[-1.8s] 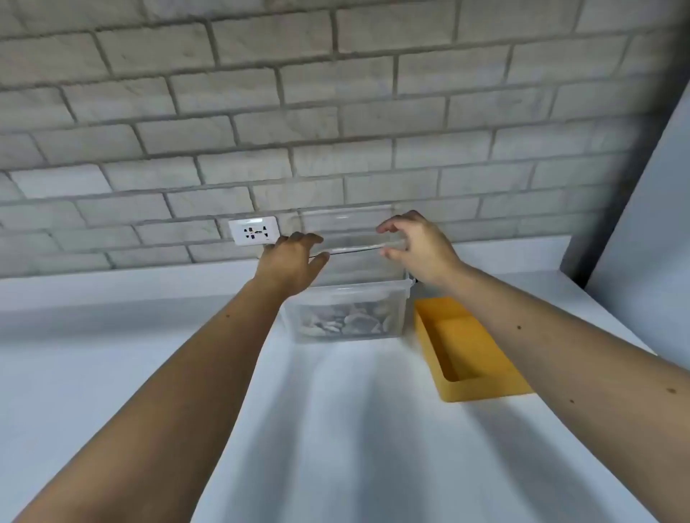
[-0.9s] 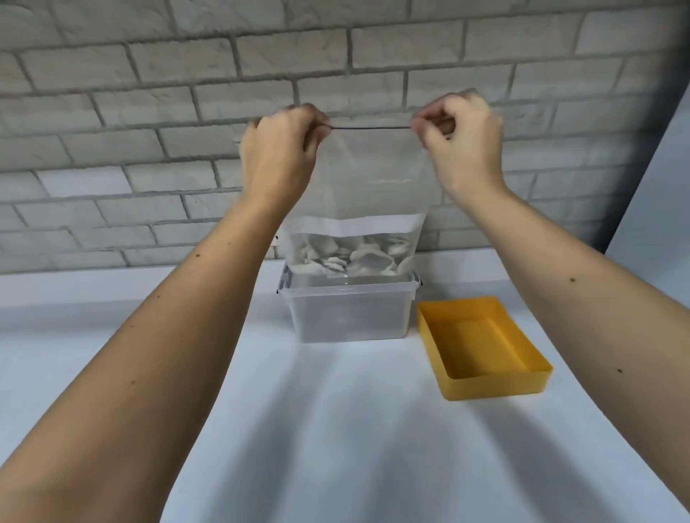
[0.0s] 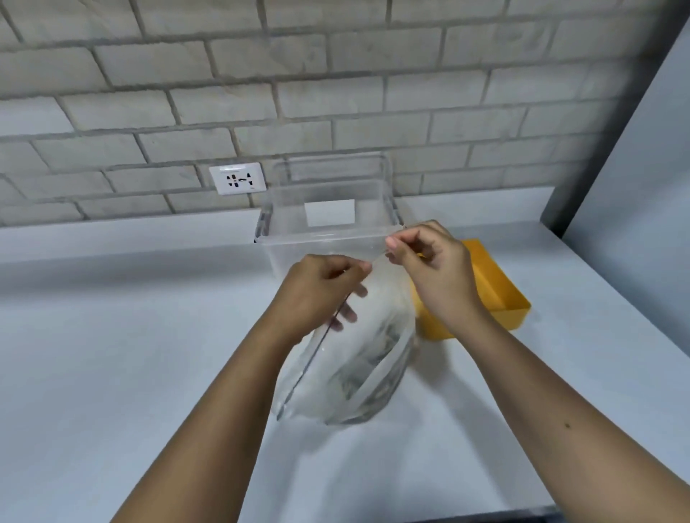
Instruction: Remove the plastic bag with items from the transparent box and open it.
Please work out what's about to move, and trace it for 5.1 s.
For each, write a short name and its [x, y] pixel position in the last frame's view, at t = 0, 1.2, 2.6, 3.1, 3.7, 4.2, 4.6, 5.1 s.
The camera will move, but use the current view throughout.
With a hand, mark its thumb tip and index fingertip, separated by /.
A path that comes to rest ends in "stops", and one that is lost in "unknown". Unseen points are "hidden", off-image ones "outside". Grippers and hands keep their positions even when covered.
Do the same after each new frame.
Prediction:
clear zip bag of tea bags: [356, 347] [362, 371] [388, 368] [384, 349] [382, 320] [377, 332] [383, 337] [371, 334]
left hand: [368, 261]/[374, 269] [366, 264]/[379, 261] [403, 285]/[388, 296] [360, 279]/[371, 282] [321, 261]/[344, 285] [324, 235]/[329, 222] [347, 268]/[339, 302] [299, 276]/[332, 289]
right hand: [388, 242]/[387, 242] [392, 253]/[383, 267] [394, 273]/[388, 280] [391, 287]/[387, 292] [423, 262]/[412, 265] [404, 268]/[397, 280] [392, 290]/[384, 280] [387, 296]/[392, 312]

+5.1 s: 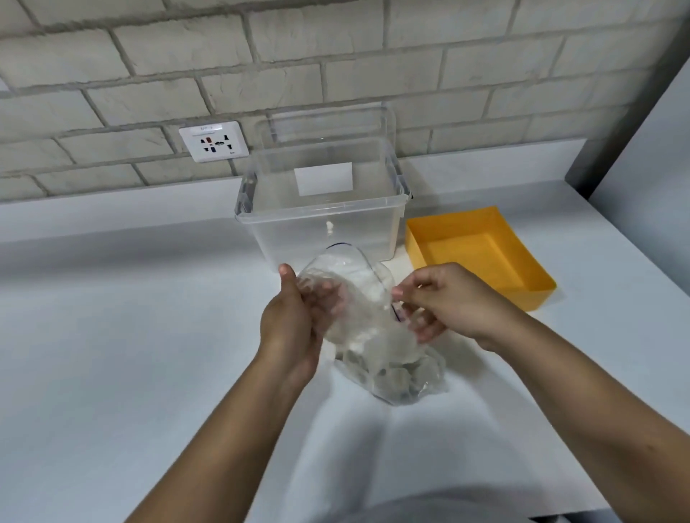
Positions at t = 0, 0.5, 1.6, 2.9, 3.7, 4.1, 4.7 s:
clear zip bag of tea bags: [372, 329] [363, 307] [367, 358] [365, 332] [348, 351] [366, 357] [373, 349]
left hand: [284, 265]/[325, 279] [271, 262]/[314, 280] [291, 304]/[303, 335] [317, 284]/[358, 301] [313, 263]/[327, 289] [377, 251]/[368, 267] [330, 312]/[351, 322]
right hand: [391, 287]/[396, 304] [406, 243]/[405, 255] [394, 310]/[382, 315] [387, 306]/[381, 316] [409, 327]/[390, 329] [390, 289]/[382, 308] [393, 302]/[385, 315]

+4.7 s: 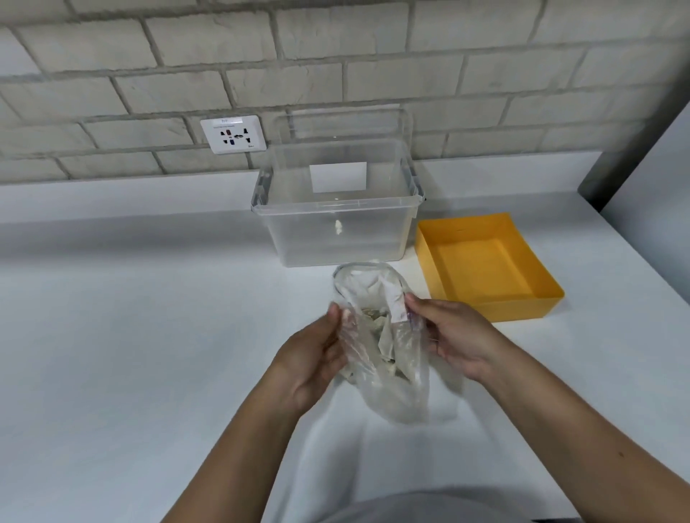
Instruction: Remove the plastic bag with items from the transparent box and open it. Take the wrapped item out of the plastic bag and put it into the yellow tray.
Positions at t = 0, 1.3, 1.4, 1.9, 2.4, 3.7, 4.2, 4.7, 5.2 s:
clear zip bag of tea bags: [382, 343] [365, 315] [364, 314] [360, 308] [361, 315] [360, 325] stops
white tea bag: hidden hidden hidden hidden hidden [352, 296] [359, 281] [329, 281] [334, 282]
left hand: [341, 305]/[360, 316] [331, 331]/[337, 283] [330, 334]/[332, 282] [318, 334]/[316, 288] [329, 326]/[327, 291] [340, 281]/[338, 282] [356, 282]/[358, 281] [324, 276]/[326, 281] [331, 278]/[337, 288]
right hand: [403, 299]/[394, 312] [402, 342]/[390, 265] [406, 340]/[389, 264] [415, 312]/[393, 261] [392, 331]/[383, 280] [373, 307]/[377, 303] [362, 281]/[370, 276] [365, 332]/[362, 316] [367, 285]/[372, 289]

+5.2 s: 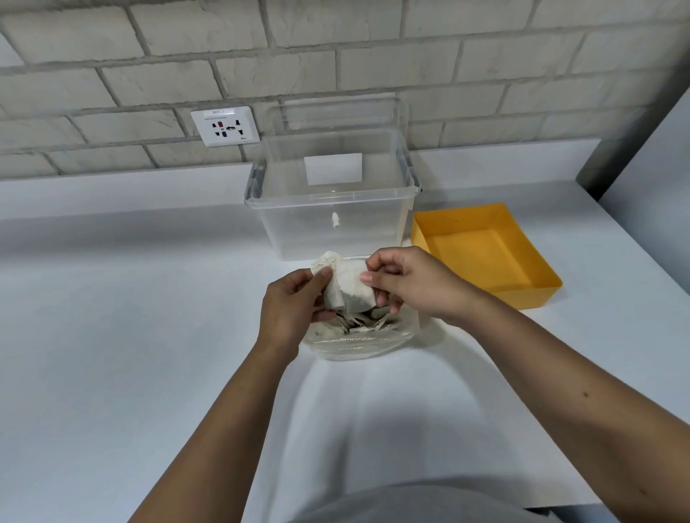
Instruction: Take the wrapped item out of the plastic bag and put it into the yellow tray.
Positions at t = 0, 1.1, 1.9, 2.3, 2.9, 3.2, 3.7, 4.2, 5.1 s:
white tea bag: hidden hidden hidden hidden [386, 282] [454, 243] [430, 241] [426, 235] [429, 223]
white tea bag: hidden [355, 300] [345, 284] [321, 284] [349, 268] [394, 245] [403, 241] [404, 251] [433, 246]
white tea bag: [329, 276] [318, 276] [328, 276] [311, 271] [336, 254] [383, 232] [392, 231] [395, 240] [411, 243]
left hand: [327, 271]/[333, 282] [313, 274]/[316, 283] [339, 280]/[344, 284] [318, 285]/[317, 279] [338, 263]/[344, 260] [384, 242]/[388, 237] [394, 238]/[400, 234] [396, 246]/[402, 241] [417, 249]/[418, 246]
right hand: [363, 278]/[367, 282] [355, 288]/[361, 292] [346, 267]/[352, 274] [346, 331]/[361, 321] [396, 270]/[400, 274] [460, 231]/[461, 233] [430, 228]/[433, 229] [428, 219]/[435, 225] [441, 235]/[443, 236]

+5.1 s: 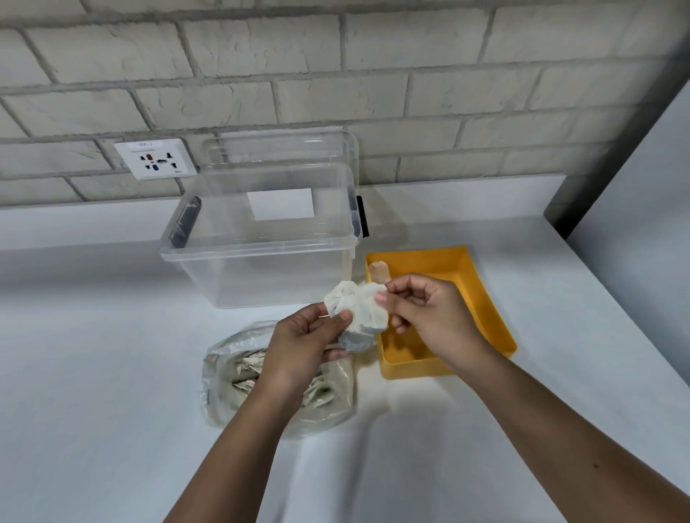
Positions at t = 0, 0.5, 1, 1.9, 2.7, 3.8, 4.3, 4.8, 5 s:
white tea bag: [369, 310] [386, 285] [380, 281] stops
white tea bag: hidden [349, 310] [347, 313] [369, 321] [395, 296] hidden hidden [382, 285] [382, 285]
white tea bag: hidden hidden hidden hidden [339, 306] [363, 308] [384, 300] [386, 300] [382, 291]
white tea bag: hidden hidden hidden hidden hidden hidden [354, 302] [336, 301] [337, 301]
white tea bag: [344, 305] [340, 296] [337, 297] [354, 304] [330, 293] [351, 294] [347, 294] stops
left hand: [349, 314]/[353, 308] [345, 305]/[348, 298] [341, 305]/[345, 298] [356, 304]/[366, 308] [330, 300]/[337, 299] [348, 297]/[360, 302] [341, 296]/[355, 303] [320, 290]/[333, 303] [321, 293]/[334, 303]
right hand: [378, 297]/[381, 296] [390, 279]/[395, 278] [382, 274]/[388, 274] [373, 304]/[377, 300] [403, 283]/[406, 284] [366, 303]/[376, 288] [391, 290]/[394, 288] [391, 293]/[395, 292] [389, 283]/[393, 284]

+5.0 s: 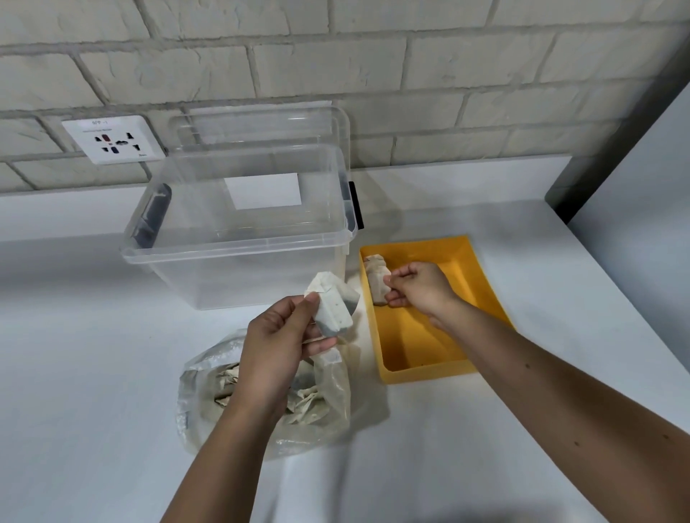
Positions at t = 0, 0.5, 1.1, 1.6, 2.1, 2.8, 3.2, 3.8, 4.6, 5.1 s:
white tea bag: [331, 306] [344, 310] [400, 290] [380, 294] [381, 297] [384, 301] [384, 301] [384, 301] hidden hidden
white tea bag: [339, 297] [354, 305] [331, 315] [333, 312] [358, 308] [385, 307] [387, 313] [387, 313] hidden hidden
white tea bag: hidden hidden hidden hidden hidden hidden hidden hidden [298, 405] [270, 405]
left hand: [313, 297]/[328, 308] [329, 295]/[345, 304] [319, 295]/[329, 305] [320, 295]/[327, 302] [348, 297]/[353, 303] [335, 301]/[340, 302] [300, 300]/[304, 302] [286, 415]/[295, 404] [249, 377]/[250, 378] [238, 372]/[249, 372]
right hand: [385, 278]/[389, 278] [359, 287]/[357, 287] [405, 291]/[407, 288] [384, 293]/[388, 290] [363, 319]/[361, 301] [386, 303]/[393, 302] [371, 300]/[382, 287] [314, 399]/[301, 389] [302, 396]/[304, 391] [268, 406]/[268, 393]

